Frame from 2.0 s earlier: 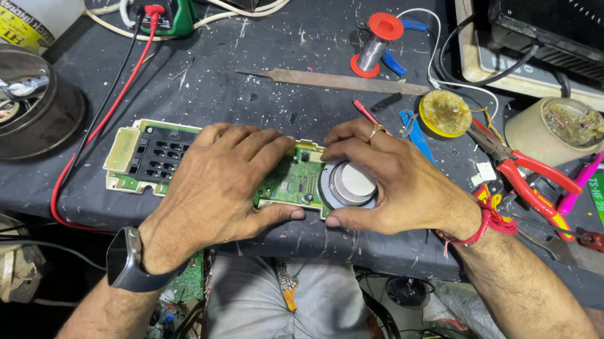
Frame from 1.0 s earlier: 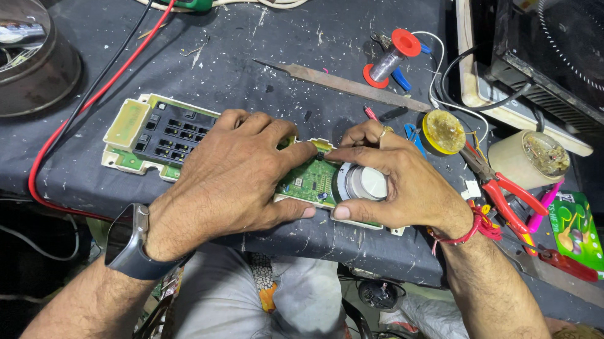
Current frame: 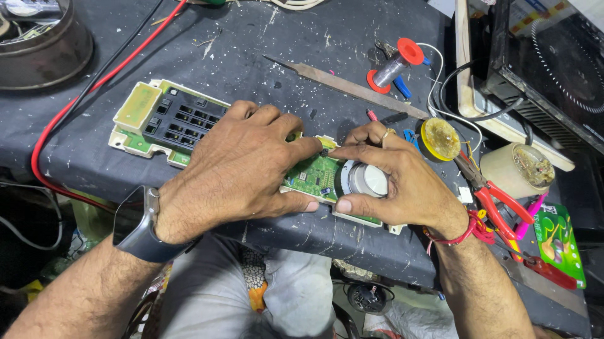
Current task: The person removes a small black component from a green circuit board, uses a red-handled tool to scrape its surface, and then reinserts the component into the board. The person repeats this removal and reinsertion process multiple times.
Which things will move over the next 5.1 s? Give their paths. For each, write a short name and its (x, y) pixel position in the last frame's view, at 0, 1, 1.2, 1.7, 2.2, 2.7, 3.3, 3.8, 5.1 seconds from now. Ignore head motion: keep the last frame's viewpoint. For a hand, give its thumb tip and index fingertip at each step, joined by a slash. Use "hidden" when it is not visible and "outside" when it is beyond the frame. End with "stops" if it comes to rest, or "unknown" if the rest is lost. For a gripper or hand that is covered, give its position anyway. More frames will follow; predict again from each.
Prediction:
green circuit board with silver knob: (258, 158) (257, 156) (256, 157) (248, 155) (244, 153) (242, 153) (265, 155) (268, 156) (299, 166)
left hand: (311, 213)/(311, 150) (309, 214)/(303, 141) (306, 217)/(296, 145) (311, 218)/(284, 150) (310, 213)/(290, 142) (307, 214)/(289, 142) (312, 213)/(302, 140) (313, 213)/(301, 142) (322, 220)/(327, 146)
right hand: (338, 213)/(333, 159) (349, 200)/(351, 149) (372, 150)/(361, 137) (333, 158)/(328, 147) (327, 155)/(323, 147) (328, 156)/(325, 146) (353, 148)/(349, 138) (337, 160)/(335, 148) (354, 157)/(344, 146)

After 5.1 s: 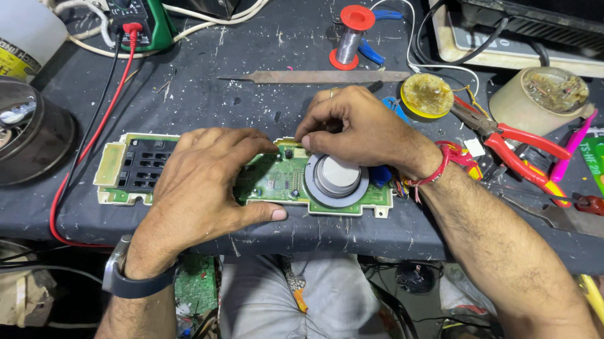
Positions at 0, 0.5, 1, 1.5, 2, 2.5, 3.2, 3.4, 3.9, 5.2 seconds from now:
green circuit board with silver knob: (245, 175) (262, 172) (263, 172) (265, 172) (246, 176) (231, 173) (211, 162) (209, 161) (214, 162) (187, 172)
small black component: (288, 153) (292, 150) (294, 150) (295, 150) (283, 147) (283, 147) (283, 147) (283, 147) (283, 147) (285, 142)
left hand: (284, 220)/(270, 147) (289, 216)/(283, 146) (290, 216)/(284, 146) (293, 216)/(286, 145) (282, 215)/(253, 124) (277, 209)/(240, 129) (270, 198)/(237, 136) (271, 200)/(237, 136) (271, 202)/(234, 132) (263, 207)/(221, 135)
right hand: (310, 148)/(299, 140) (309, 146)/(296, 140) (312, 144)/(300, 142) (311, 142)/(298, 137) (310, 126)/(299, 116) (315, 112)/(304, 117) (310, 141)/(302, 128) (307, 138)/(301, 126) (332, 94)/(324, 85) (281, 145)/(276, 130)

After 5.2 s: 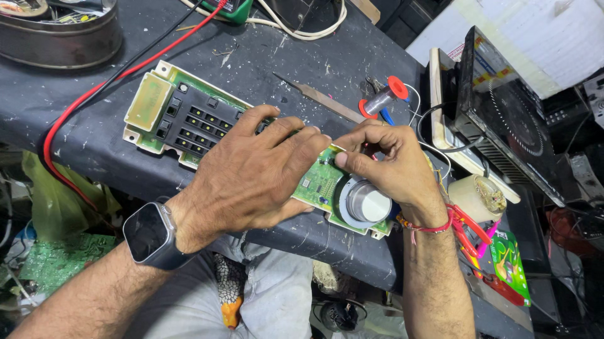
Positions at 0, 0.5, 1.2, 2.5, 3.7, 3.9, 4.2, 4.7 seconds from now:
green circuit board with silver knob: (264, 153) (263, 154) (262, 153) (280, 161) (257, 162) stops
small black component: (332, 161) (331, 161) (331, 159) (323, 157) stops
left hand: (313, 210)/(323, 137) (312, 211)/(321, 137) (312, 211)/(321, 135) (321, 213)/(323, 126) (306, 215)/(302, 138) (308, 215)/(308, 148) (304, 210)/(312, 151) (303, 210)/(317, 151)
right hand: (338, 163)/(335, 149) (338, 164)/(335, 151) (339, 163)/(337, 150) (372, 156)/(369, 139) (348, 158)/(343, 154) (346, 160)/(340, 155) (344, 162)/(338, 155) (342, 163)/(338, 157)

